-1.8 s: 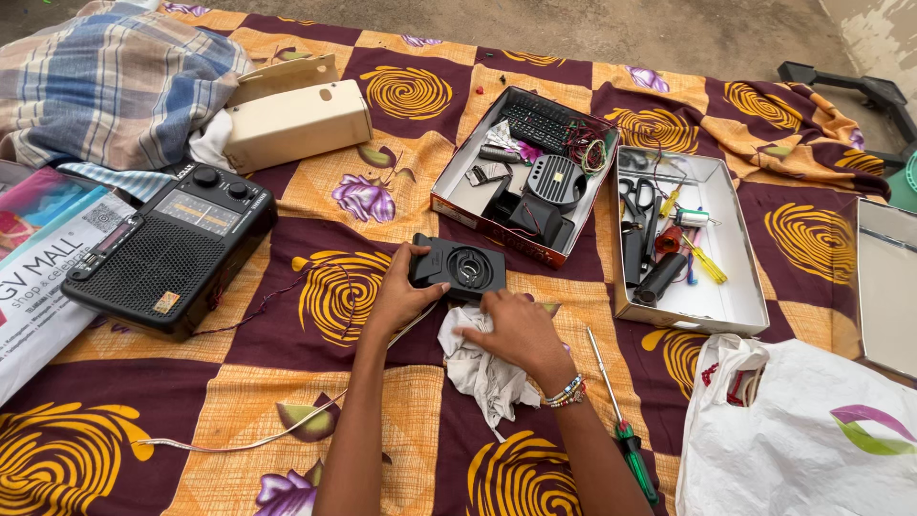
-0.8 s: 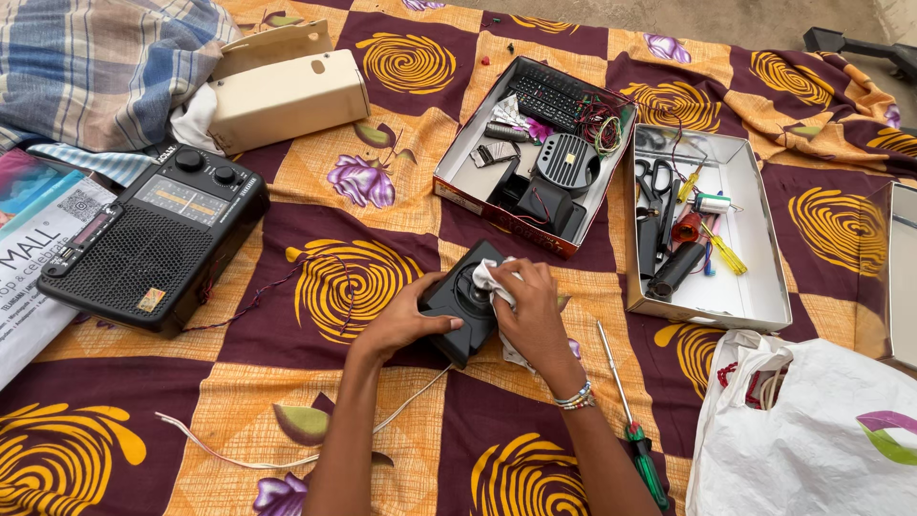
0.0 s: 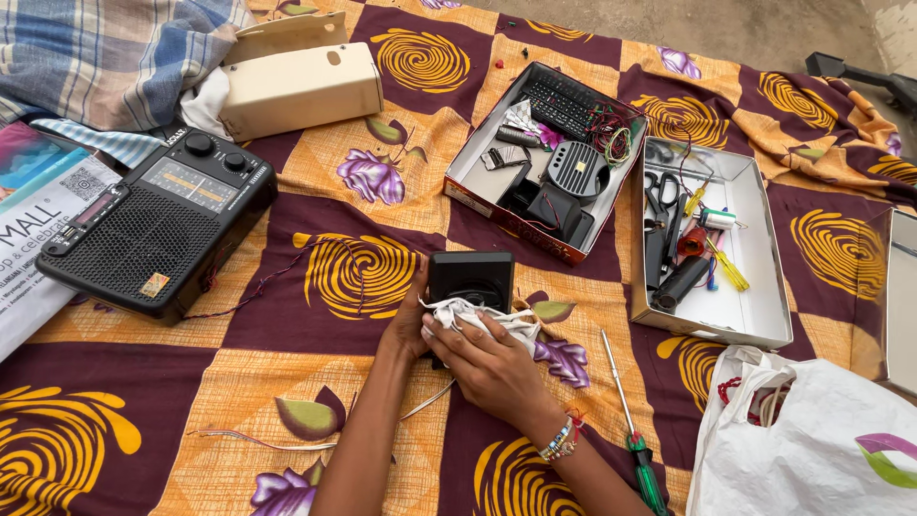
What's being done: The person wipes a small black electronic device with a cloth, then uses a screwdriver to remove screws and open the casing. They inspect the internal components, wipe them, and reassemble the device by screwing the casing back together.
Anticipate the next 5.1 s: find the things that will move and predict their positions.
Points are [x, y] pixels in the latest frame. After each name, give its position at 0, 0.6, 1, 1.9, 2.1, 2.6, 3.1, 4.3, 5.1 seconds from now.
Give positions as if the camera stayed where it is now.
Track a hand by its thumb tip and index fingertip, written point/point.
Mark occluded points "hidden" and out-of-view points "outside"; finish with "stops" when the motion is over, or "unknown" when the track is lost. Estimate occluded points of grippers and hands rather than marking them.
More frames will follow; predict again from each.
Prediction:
small black speaker with white wire: [470, 294] [462, 312] [484, 301] [524, 369] [524, 363] [522, 328] [490, 294] [493, 295] [491, 326]
white cloth rag: [484, 321] [502, 264] [500, 351] [563, 312] [568, 346] [575, 317] [522, 309] [518, 323] [536, 357]
left hand: [423, 261]/[462, 274] [435, 270]/[481, 272] [440, 272]/[480, 281] [512, 304]/[510, 284] [506, 307]/[506, 298] [499, 295]/[499, 272] [450, 276]/[500, 296] [471, 271]/[512, 300] [473, 277]/[514, 293]
right hand: [453, 354]/[429, 325] [486, 290]/[498, 247] [458, 380]/[442, 341] [546, 350]/[550, 321] [567, 347]/[566, 334] [565, 290]/[567, 293] [475, 336]/[466, 315] [488, 372]/[471, 336] [511, 380]/[504, 368]

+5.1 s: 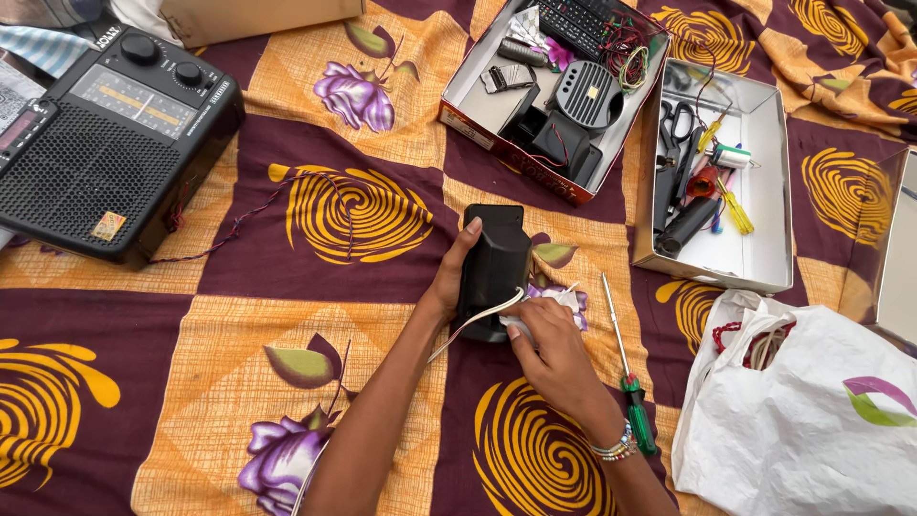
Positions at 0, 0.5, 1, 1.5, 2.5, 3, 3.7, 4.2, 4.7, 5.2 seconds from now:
small black speaker with white wire: [493, 272] [503, 269] [507, 277] [512, 273] [450, 233] [439, 231] [455, 238] [471, 244] [481, 246] [483, 252]
white cloth rag: [542, 307] [554, 340] [559, 354] [522, 334] [467, 295] [478, 273] [529, 327] [582, 372] stops
green-handled screwdriver: [628, 371] [628, 371] [628, 371] [628, 371] [628, 371] [628, 371] [628, 371] [632, 373] [609, 283] [569, 272]
left hand: [476, 220]/[517, 238] [488, 223]/[519, 247] [496, 232]/[518, 257] [509, 234]/[520, 259] [390, 199]/[475, 204] [391, 201]/[463, 187] [410, 198]/[473, 185] [416, 212]/[498, 192] [456, 204]/[484, 196] [463, 213]/[493, 184]
right hand: [515, 330]/[508, 318] [464, 350]/[487, 334] [554, 323]/[565, 316] [504, 357]/[499, 321] [433, 320]/[408, 299] [457, 296]/[447, 260] [535, 295]/[524, 280] [607, 331]/[630, 320] [593, 273]/[585, 240] [551, 265]/[542, 228]

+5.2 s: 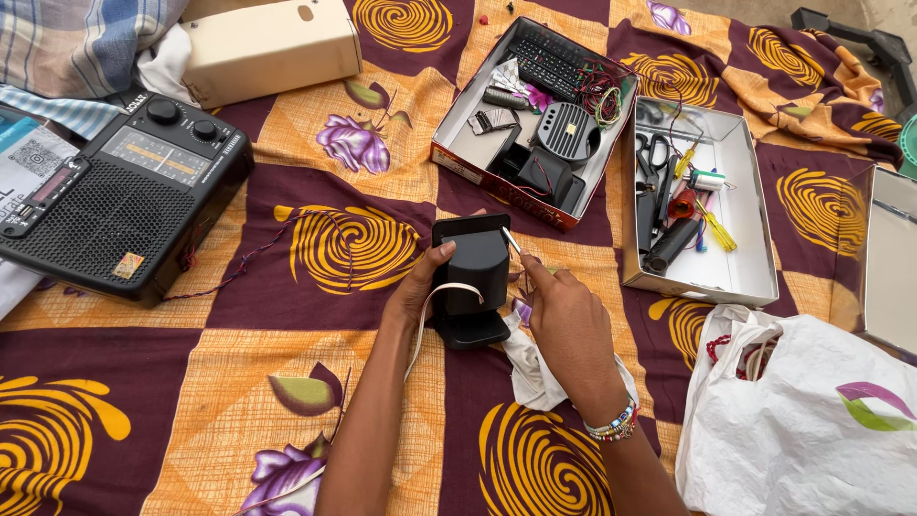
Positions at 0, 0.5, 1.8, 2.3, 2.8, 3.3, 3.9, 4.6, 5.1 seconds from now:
small black speaker with white wire: [471, 280] [473, 285] [478, 289] [476, 291] [476, 291] [472, 307] [473, 300] [481, 305] [478, 307]
white cloth rag: [542, 373] [542, 373] [542, 373] [542, 373] [586, 323] [473, 250] [530, 287] [554, 295] [540, 282]
green-handled screwdriver: [552, 294] [568, 315] [576, 305] [596, 319] [630, 294] stops
left hand: [451, 244]/[479, 217] [460, 264]/[483, 217] [468, 273]/[494, 226] [463, 271]/[491, 225] [443, 230]/[491, 224] [430, 241]/[469, 234] [431, 234]/[486, 237] [440, 245]/[492, 248] [441, 236]/[491, 244]
right hand: [536, 289]/[526, 255] [538, 297]/[526, 255] [547, 275]/[532, 255] [571, 309]/[578, 285] [585, 290]/[583, 266] [492, 275]/[485, 248] [514, 298]/[508, 295] [528, 269]/[530, 254] [523, 301]/[517, 279]

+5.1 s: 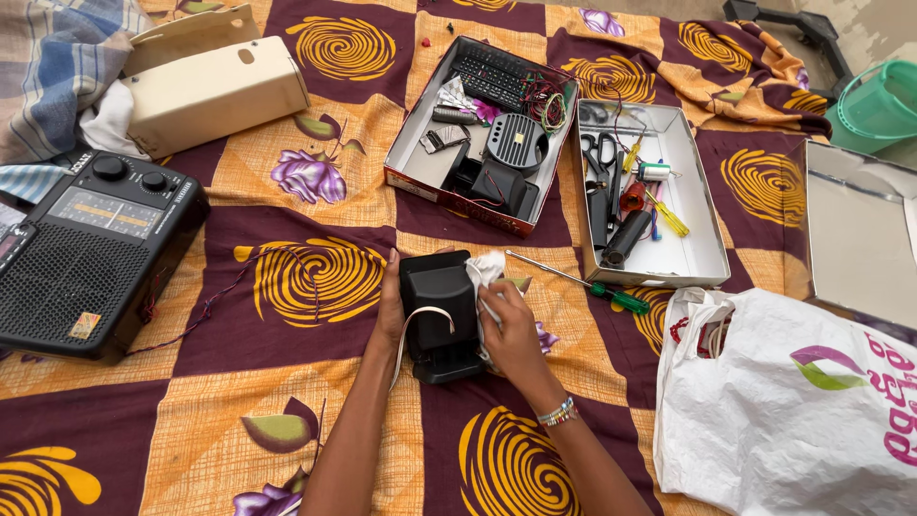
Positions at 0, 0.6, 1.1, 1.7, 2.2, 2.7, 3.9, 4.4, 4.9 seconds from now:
small black speaker with white wire: [440, 314] [436, 313] [435, 314] [438, 318] [450, 329] stops
white cloth rag: [487, 284] [514, 341] stops
green-handled screwdriver: [583, 282] [575, 279] [520, 315] [514, 307] [565, 309] [558, 289] [552, 308] [539, 297] [528, 294]
left hand: [394, 249]/[447, 250] [385, 244]/[448, 245] [389, 247]/[449, 244] [396, 249]/[456, 251] [449, 287]/[470, 267] [450, 288]/[469, 275] [442, 288]/[470, 268] stops
right hand: [481, 303]/[474, 282] [566, 288]/[563, 268] [534, 342]/[518, 299] [537, 337]/[504, 290] [550, 309]/[521, 297] [527, 297]/[525, 282] [576, 331]/[545, 286] [556, 319]/[558, 296] [538, 317]/[544, 276]

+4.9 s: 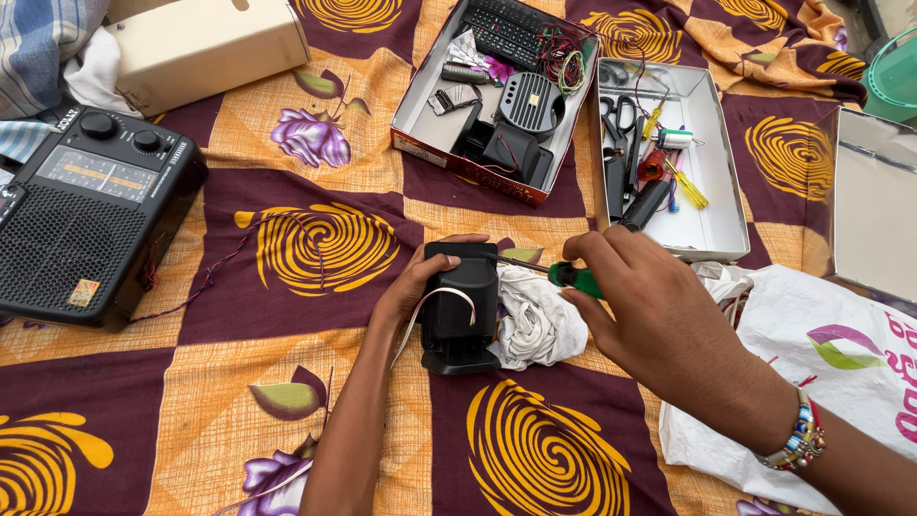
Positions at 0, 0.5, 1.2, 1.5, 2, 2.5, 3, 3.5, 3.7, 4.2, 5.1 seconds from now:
green-handled screwdriver: [559, 272] [557, 265] [563, 277] [569, 276] [564, 278] [567, 280] [575, 281] [570, 284] [571, 284] [576, 284] [630, 292]
right hand: [562, 296]/[570, 252] [574, 288]/[591, 244] [578, 299]/[601, 263] [587, 294]/[616, 263] [591, 275]/[607, 259] [588, 298]/[626, 250] [611, 284]/[633, 261] [593, 288]/[620, 249] [594, 295]/[625, 263] [610, 297]/[632, 266] [668, 301]/[673, 301]

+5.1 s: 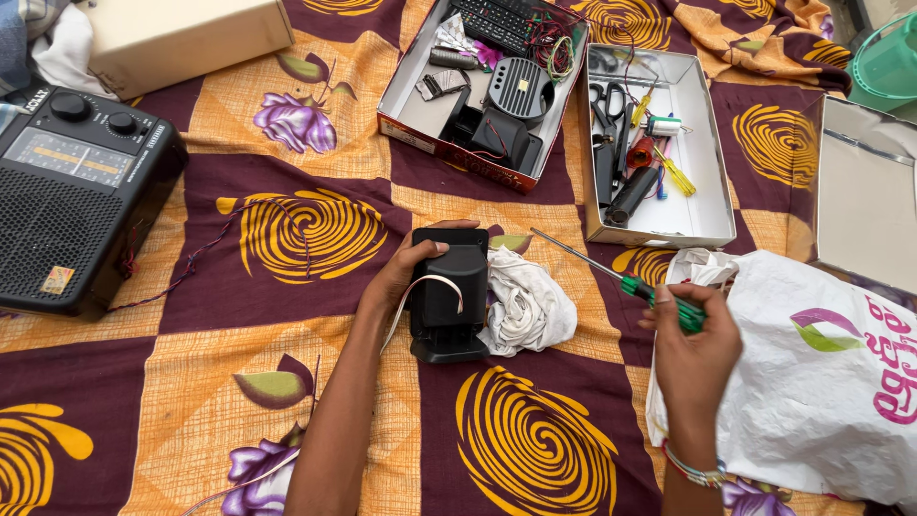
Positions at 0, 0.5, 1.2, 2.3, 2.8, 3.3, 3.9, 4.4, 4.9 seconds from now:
green-handled screwdriver: [620, 280] [638, 322] [505, 302] [493, 287] [490, 293] [491, 296] [502, 242] [496, 240] [504, 237]
left hand: [440, 253]/[474, 225] [442, 251]/[476, 226] [403, 204]/[472, 216] [415, 202]/[472, 219] [414, 202]/[472, 219] [414, 200]/[472, 219] [429, 209]/[475, 228] stops
right hand: [658, 288]/[663, 289] [678, 332]/[690, 332] [531, 339]/[563, 319] [523, 326]/[548, 309] [515, 336]/[542, 318] [519, 338]/[548, 323] [534, 241]/[556, 237] [535, 237]/[542, 221] [530, 215]/[543, 190]

